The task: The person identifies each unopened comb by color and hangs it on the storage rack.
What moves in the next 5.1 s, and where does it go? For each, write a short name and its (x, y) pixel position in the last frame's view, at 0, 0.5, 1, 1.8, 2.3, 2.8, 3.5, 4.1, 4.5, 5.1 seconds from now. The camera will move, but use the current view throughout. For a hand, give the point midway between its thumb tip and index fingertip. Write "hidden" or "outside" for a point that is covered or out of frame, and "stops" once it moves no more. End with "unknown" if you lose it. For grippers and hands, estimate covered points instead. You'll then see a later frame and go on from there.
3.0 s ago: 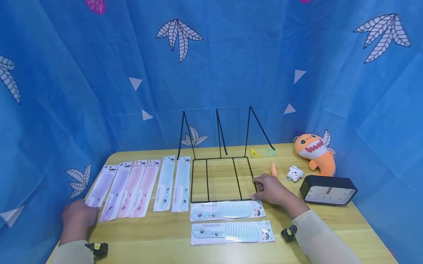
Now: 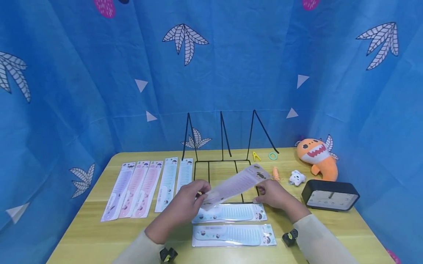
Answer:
packaged purple comb: (234, 186) (250, 175) (252, 172) (248, 166) (245, 152) (246, 140) (251, 139) stops
left hand: (210, 193) (225, 184) (228, 180) (228, 178) (230, 165) (233, 156) (243, 155) (244, 155) (228, 160) (155, 174)

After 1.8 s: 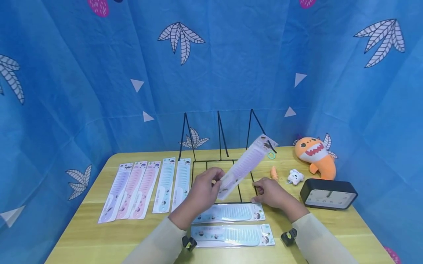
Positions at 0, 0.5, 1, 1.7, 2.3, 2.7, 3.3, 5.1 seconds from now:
packaged purple comb: (246, 166) (243, 152) (243, 140) (249, 138) stops
left hand: (225, 178) (228, 166) (231, 155) (240, 155) (242, 154) (226, 160) (153, 174) unknown

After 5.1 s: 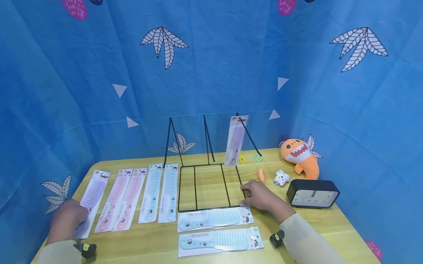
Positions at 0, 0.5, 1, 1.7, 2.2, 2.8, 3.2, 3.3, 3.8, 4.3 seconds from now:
packaged purple comb: hidden (83, 177) (113, 158) (181, 192) (229, 183) (237, 177) stops

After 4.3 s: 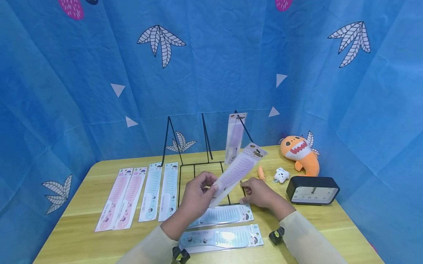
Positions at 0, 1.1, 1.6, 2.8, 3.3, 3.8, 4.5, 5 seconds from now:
packaged purple comb: (235, 174) (229, 149) (235, 144) stops
packaged pink comb: (114, 199) (114, 199) (114, 199) (114, 199) (114, 199) (114, 194) (104, 200) (86, 197)
left hand: (219, 183) (222, 158) (229, 157) (218, 162) (154, 182) (112, 204) (104, 208) (83, 205)

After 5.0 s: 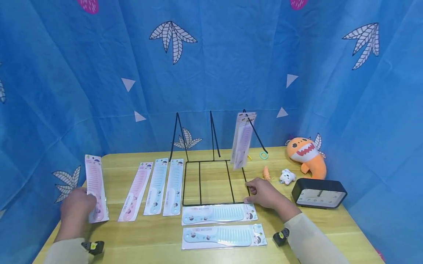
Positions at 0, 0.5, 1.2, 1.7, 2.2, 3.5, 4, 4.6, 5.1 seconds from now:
packaged pink comb: (96, 188) (121, 169) (187, 184) (201, 180) (203, 177) (209, 142) stops
left hand: (91, 197) (121, 178) (176, 189) (189, 186) (191, 185) (204, 152) (206, 150) (206, 150) (203, 152)

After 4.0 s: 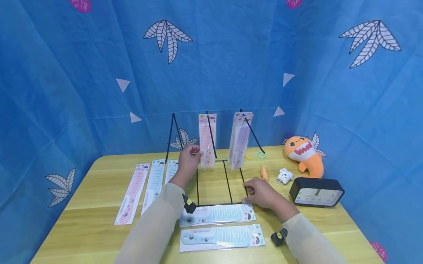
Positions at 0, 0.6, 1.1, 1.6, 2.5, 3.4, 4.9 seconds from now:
packaged pink comb: (132, 194) (132, 194) (132, 194) (132, 194) (133, 193) (123, 196) (151, 185)
left hand: (203, 150) (203, 150) (200, 153) (161, 172) (128, 198) (116, 198) (148, 186)

